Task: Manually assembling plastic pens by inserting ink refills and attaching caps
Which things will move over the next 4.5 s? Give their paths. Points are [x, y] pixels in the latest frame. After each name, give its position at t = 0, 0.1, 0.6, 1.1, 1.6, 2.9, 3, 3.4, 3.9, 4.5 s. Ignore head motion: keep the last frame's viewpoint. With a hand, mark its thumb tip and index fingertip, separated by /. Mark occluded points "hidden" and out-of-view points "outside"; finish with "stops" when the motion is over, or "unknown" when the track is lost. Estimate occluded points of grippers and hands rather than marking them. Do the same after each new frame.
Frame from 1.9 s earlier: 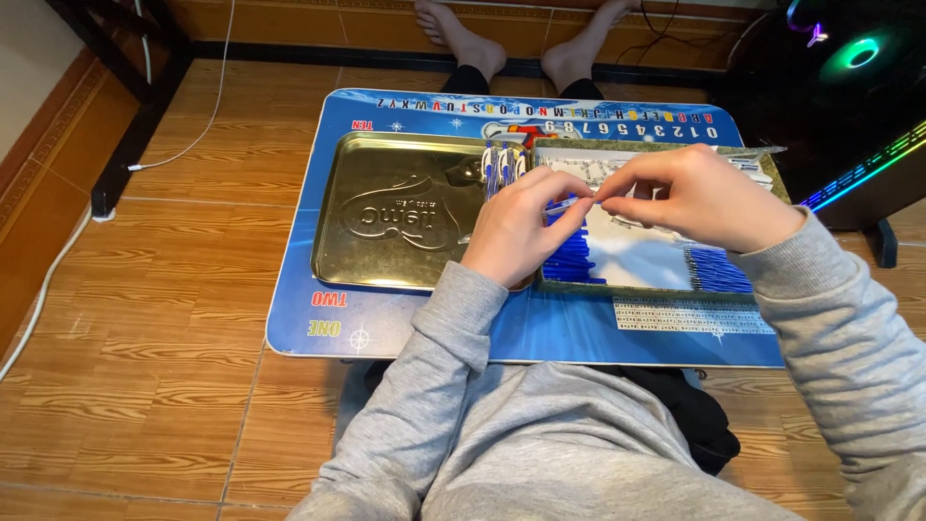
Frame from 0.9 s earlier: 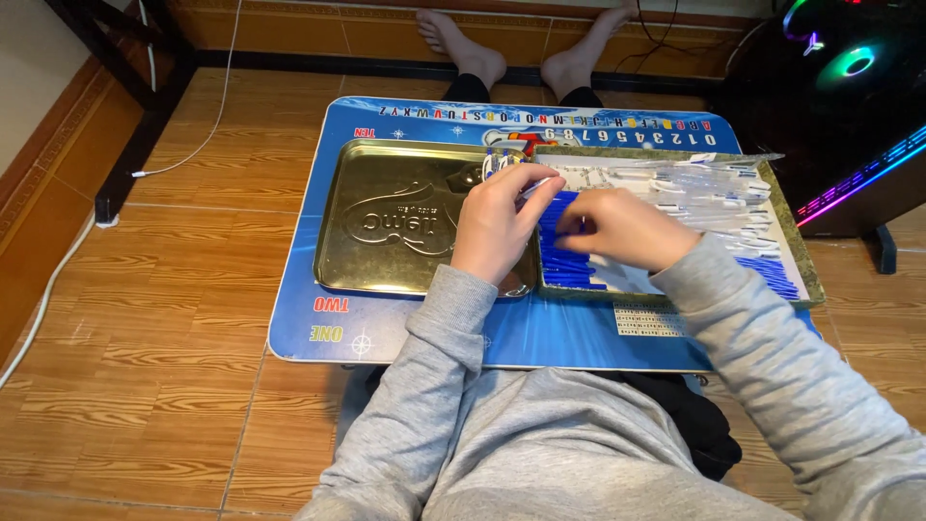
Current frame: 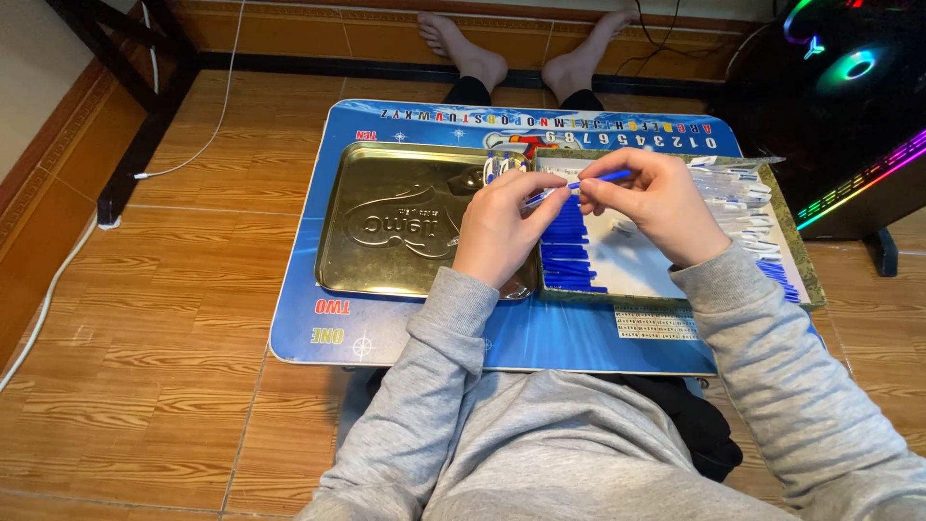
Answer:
clear pen barrel with white clip: [538, 198] [538, 199] [540, 202] [535, 199] [534, 197] [406, 123] [394, 147] [390, 178] [445, 183] [478, 188]
blue plastic pen cap: [602, 178] [603, 180] [592, 165] [581, 176] [568, 179] [412, 92] [363, 97] hidden hidden hidden
left hand: [562, 197]/[566, 187] [564, 197]/[568, 188] [567, 196]/[571, 186] [567, 192]/[569, 183] [564, 192]/[568, 181] [418, 119]/[404, 119] [395, 119]/[377, 121] [380, 189]/[367, 194] [439, 207]/[431, 209] [476, 213]/[468, 206]
right hand: [586, 188]/[581, 171] [585, 190]/[580, 172] [604, 160]/[595, 152] [603, 164]/[593, 152] [588, 176]/[582, 185] [620, 190]/[597, 195] [619, 189]/[597, 195] [618, 188]/[595, 195] [692, 198]/[679, 205] [706, 271]/[703, 258]

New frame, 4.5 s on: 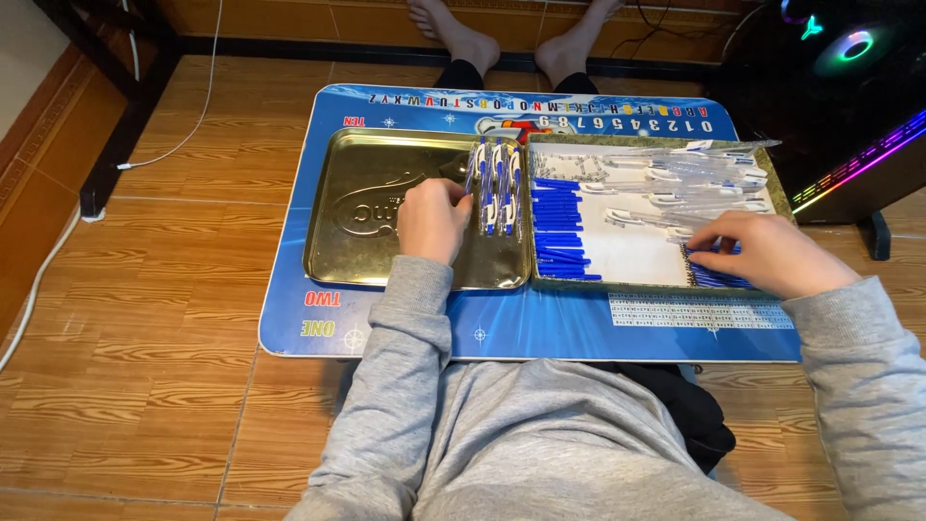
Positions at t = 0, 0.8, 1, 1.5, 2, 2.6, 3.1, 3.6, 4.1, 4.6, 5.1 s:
clear pen barrel with white clip: hidden [711, 233] [703, 193] [576, 158] [527, 151] [535, 160] [510, 179] [522, 184] [511, 180] [499, 175] [500, 175]
small metal spring: hidden hidden hidden hidden hidden hidden [560, 122] [555, 145] [547, 140] hidden hidden
left hand: [467, 202]/[459, 194] [469, 185]/[465, 182] [485, 176]/[485, 169] [556, 182]/[555, 162] [528, 157]/[520, 141] [523, 151]/[525, 143] [522, 149]/[525, 126] [553, 167]/[556, 156] [544, 161]/[547, 153] [531, 164]/[531, 154] [532, 165]/[532, 158]
right hand: [701, 259]/[698, 245] [730, 229]/[735, 215] [724, 199]/[727, 182] [592, 177]/[583, 149] [558, 172]/[558, 163] [563, 168]/[558, 168] [568, 134]/[562, 123] [559, 140]/[560, 114] [554, 148]/[550, 118] [699, 147]/[707, 142] [705, 159]/[723, 145]

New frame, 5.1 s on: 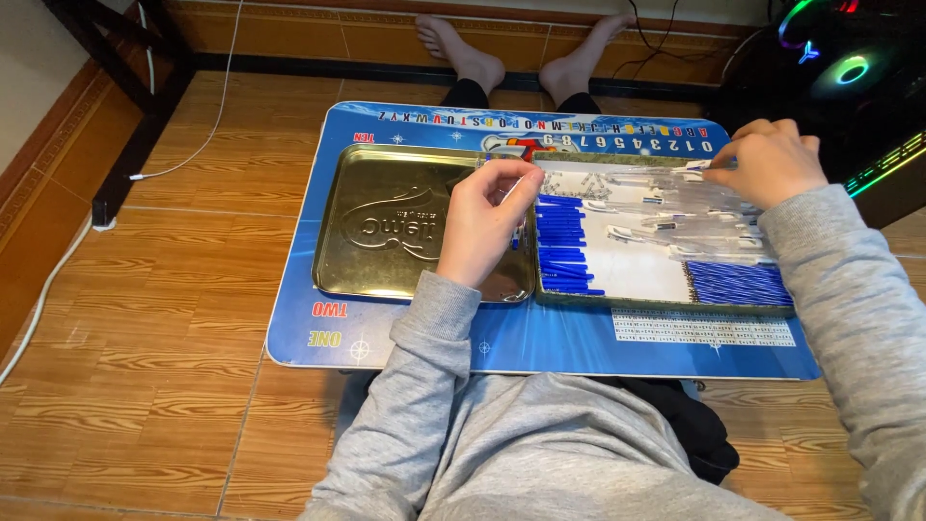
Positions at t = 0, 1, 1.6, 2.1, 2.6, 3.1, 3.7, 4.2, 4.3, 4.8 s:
clear pen barrel with white clip: [508, 192] [509, 198] [511, 199] [558, 224] [559, 228] [559, 228] [563, 228] [540, 217] stops
thin blue ink refill: hidden hidden [726, 264] [621, 221] [600, 225] [594, 224] [599, 215] hidden hidden hidden
left hand: [539, 184]/[539, 177] [539, 189]/[539, 184] [542, 190]/[543, 186] [588, 224]/[588, 219] [593, 228]/[592, 223] [589, 229]/[586, 222] [591, 230]/[585, 221] [569, 213]/[573, 208] [570, 214]/[572, 209] [568, 217]/[568, 216]
right hand: [706, 179]/[723, 166] [692, 286]/[689, 278] [711, 267]/[709, 258] [621, 238]/[613, 233] [609, 239]/[601, 239] [623, 230]/[605, 221] [626, 226]/[606, 204] [570, 205]/[564, 185] [558, 209]/[548, 190] [553, 203]/[543, 198]

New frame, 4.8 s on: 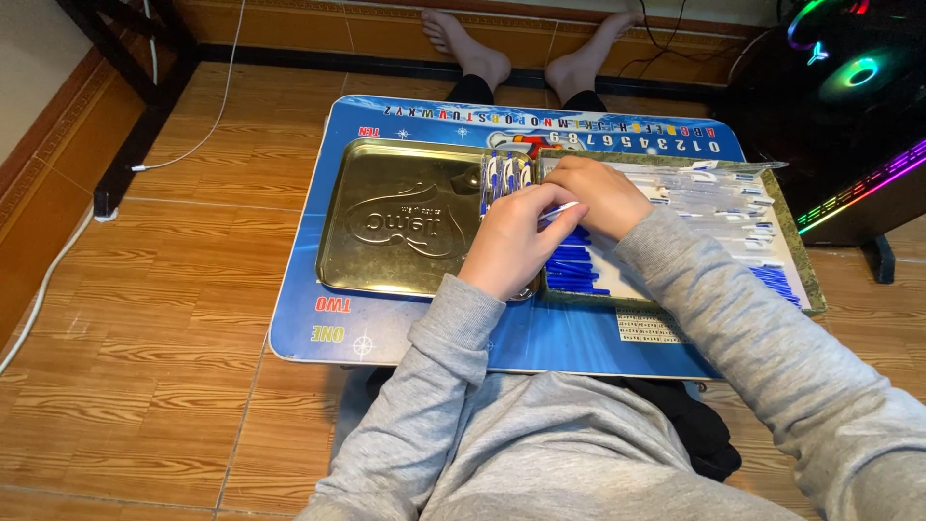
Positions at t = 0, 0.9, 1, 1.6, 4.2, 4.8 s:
clear pen barrel with white clip: [547, 216] [533, 207] [534, 206] [547, 203] [536, 184] [498, 157]
blue plastic pen cap: hidden [600, 181] [600, 181] [599, 172] [557, 160] [507, 140]
left hand: [578, 213]/[577, 212] [567, 197]/[570, 188] [569, 197]/[573, 188] [579, 195]/[578, 185] [558, 185]/[554, 158] [502, 161]/[501, 144]
right hand: [560, 198]/[550, 194] [592, 188]/[585, 173] [589, 190]/[584, 177] [602, 167]/[600, 156] unknown

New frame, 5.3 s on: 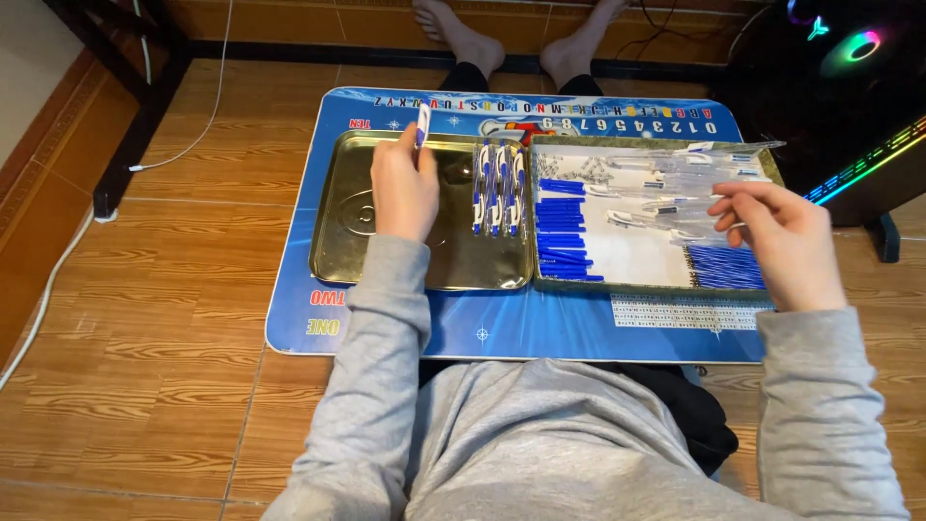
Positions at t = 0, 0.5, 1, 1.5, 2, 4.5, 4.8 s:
clear pen barrel with white clip: [421, 133] [428, 160] [457, 165] [470, 170] [476, 170] [463, 184] [463, 184]
blue plastic pen cap: [425, 101] [438, 140] [465, 143] hidden hidden hidden hidden
left hand: [427, 147]/[419, 127] [418, 171]/[416, 164] [451, 179]/[450, 173] [473, 180]/[469, 176] [473, 182]/[470, 171] [636, 240]/[638, 227] [628, 232]/[637, 222]
right hand: [737, 202]/[717, 191] [731, 200]/[711, 188] [723, 216]/[711, 206] [717, 253]/[725, 234] [736, 232]/[734, 224] unknown

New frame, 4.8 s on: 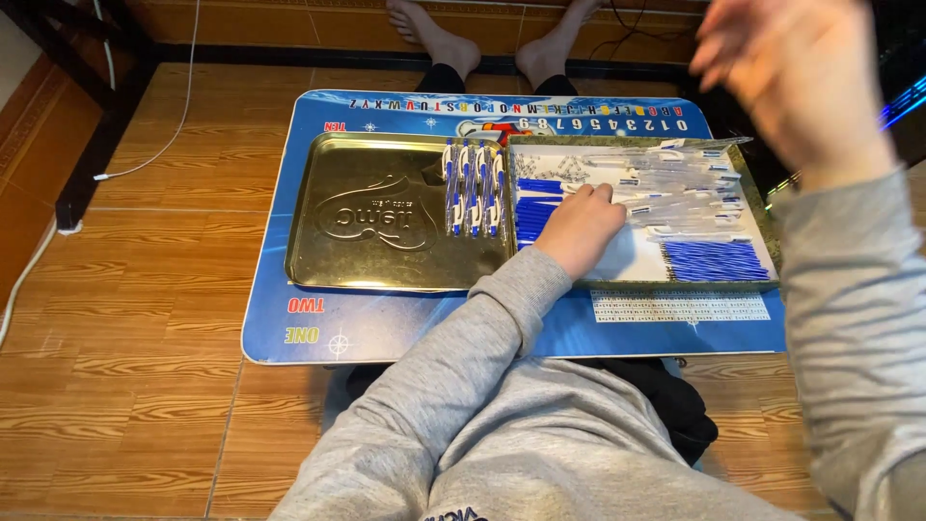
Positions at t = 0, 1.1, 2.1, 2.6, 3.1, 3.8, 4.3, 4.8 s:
clear pen barrel with white clip: [639, 208] [506, 153] [502, 148] [505, 180] [508, 180] [507, 179] [511, 184] [537, 203]
small metal spring: hidden hidden hidden [553, 142] [538, 157] hidden hidden hidden
thin blue ink refill: hidden hidden hidden hidden hidden hidden [699, 258] [655, 226]
left hand: [604, 230]/[612, 220] [502, 130]/[512, 142] [515, 147]/[527, 137] [524, 173]/[519, 169] [534, 174]/[531, 168] [533, 173]/[533, 167] [538, 178]/[536, 172] [562, 201]/[561, 193]
right hand: [724, 43]/[699, 45] [570, 173]/[564, 168] [562, 166]/[564, 161] [562, 156]/[562, 142] [552, 165]/[544, 155] [648, 247]/[650, 241] [682, 261]/[682, 257] [637, 224]/[628, 213]

